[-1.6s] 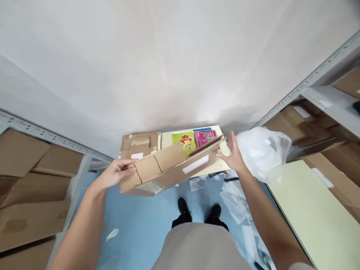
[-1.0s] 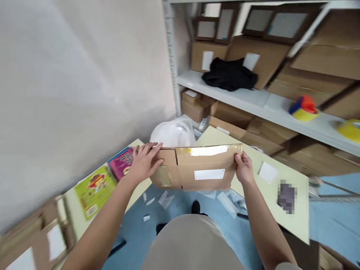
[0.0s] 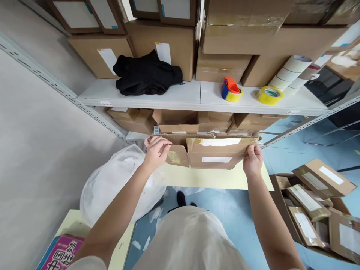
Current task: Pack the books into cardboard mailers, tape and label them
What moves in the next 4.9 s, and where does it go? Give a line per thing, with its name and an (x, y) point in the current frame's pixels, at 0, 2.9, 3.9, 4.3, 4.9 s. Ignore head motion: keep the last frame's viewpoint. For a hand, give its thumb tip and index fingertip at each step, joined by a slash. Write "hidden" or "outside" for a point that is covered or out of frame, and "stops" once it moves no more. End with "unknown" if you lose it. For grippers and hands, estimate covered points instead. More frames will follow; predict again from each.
flattened cardboard box: (204, 151) outside outside stops
right hand: (251, 145)/(247, 147) outside (164, 201)/(164, 192) (162, 195)/(163, 190) (117, 269)/(117, 264)

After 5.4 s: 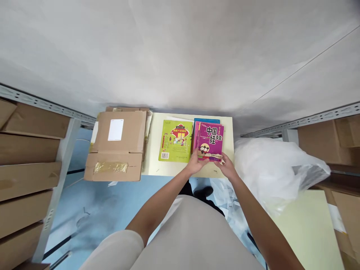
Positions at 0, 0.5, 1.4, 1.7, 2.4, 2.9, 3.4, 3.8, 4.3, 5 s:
purple books with Chinese title: (209, 141) (211, 142) (211, 166) (227, 197) outside outside outside outside outside outside
left hand: (210, 160)/(200, 147) (209, 158)/(201, 148) (202, 180)/(199, 167) (212, 215)/(212, 189) outside outside outside/(331, 263) outside outside outside
right hand: (214, 162)/(217, 152) (214, 161)/(218, 154) (220, 182)/(220, 178) (249, 209)/(245, 196) outside outside outside outside outside outside

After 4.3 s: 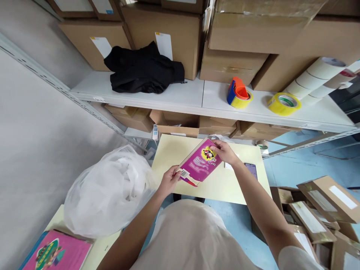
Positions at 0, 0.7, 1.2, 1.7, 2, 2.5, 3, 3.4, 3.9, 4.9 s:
purple books with Chinese title: (200, 162) (201, 164) (194, 165) (194, 159) (192, 165) (189, 159) (190, 167) (181, 167) (173, 151) (171, 147)
left hand: (182, 171)/(181, 167) (184, 181)/(186, 173) (175, 180)/(177, 174) (174, 177)/(172, 165) (174, 171)/(177, 167) (173, 170)/(175, 167) (176, 173)/(176, 165) (169, 173)/(170, 167) (164, 156)/(164, 153) (160, 154)/(162, 148)
right hand: (209, 147)/(207, 144) (217, 145)/(217, 142) (213, 146)/(211, 139) (198, 136)/(198, 135) (192, 140)/(190, 136) (202, 165)/(200, 154) (202, 171)/(201, 163) (192, 169)/(189, 165) (177, 156)/(178, 152) (179, 154)/(178, 149)

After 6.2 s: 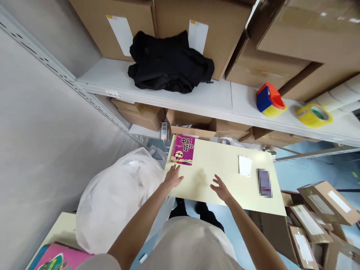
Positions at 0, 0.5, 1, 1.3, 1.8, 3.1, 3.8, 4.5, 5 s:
orange and blue tape dispenser: (271, 100) (271, 100) (271, 100) (271, 100) (271, 100) (271, 100) (271, 100) (267, 102) (271, 166)
left hand: (183, 177)/(180, 166) (187, 203)/(186, 190) (205, 208)/(208, 207) (208, 213)/(208, 200) (195, 229)/(193, 217) (154, 221)/(157, 210) (229, 166)/(230, 156) (273, 103)/(264, 102) (271, 177)/(262, 164)
right hand: (210, 184)/(213, 175) (219, 204)/(218, 196) (232, 203)/(227, 196) (238, 199)/(233, 195) (223, 198)/(218, 193) (184, 206)/(183, 200) (264, 146)/(264, 139) (275, 104)/(273, 103) (276, 179)/(283, 169)

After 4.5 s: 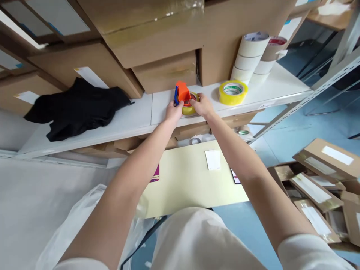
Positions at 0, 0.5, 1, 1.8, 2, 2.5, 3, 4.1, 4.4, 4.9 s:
orange and blue tape dispenser: (186, 98) (212, 158) (211, 181) stops
white foam wrapping sheet: hidden hidden hidden hidden hidden hidden hidden outside (102, 199) (155, 196)
left hand: (183, 99)/(180, 100) (210, 173)/(202, 161) (213, 195)/(207, 184) (209, 194)/(201, 182) (201, 189)/(196, 182) (152, 221)/(151, 212) (122, 234)/(125, 220) (111, 226)/(109, 215) (76, 218)/(96, 206) (106, 210)/(106, 212)
right hand: (188, 98)/(194, 96) (216, 172)/(224, 158) (217, 190)/(218, 179) (216, 189)/(220, 178) (220, 183)/(225, 173) (177, 189)/(172, 180) (118, 227)/(119, 213) outside (106, 233)/(110, 214) (195, 200)/(195, 194)

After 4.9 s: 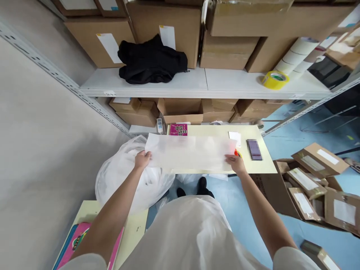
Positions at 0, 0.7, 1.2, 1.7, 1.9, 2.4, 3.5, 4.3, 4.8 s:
purple books with Chinese title: (178, 130) (178, 130) (178, 130) (178, 130) (178, 130) (178, 133) (209, 152) (212, 157) (216, 157)
white foam wrapping sheet: (191, 152) (197, 155) (192, 159) (194, 160) (195, 160) (195, 160) (195, 160) (195, 160) (193, 157)
left hand: (150, 153)/(150, 155) (175, 151)/(171, 144) (194, 168)/(193, 158) (193, 169)/(192, 159) (190, 157)/(187, 149) unknown
right hand: (226, 159)/(225, 157) (220, 167)/(220, 156) (215, 166)/(214, 156) (216, 168)/(214, 159) (213, 158)/(213, 152) (184, 141)/(186, 138) (217, 162)/(217, 157) (221, 167)/(225, 163) (224, 165)/(224, 164)

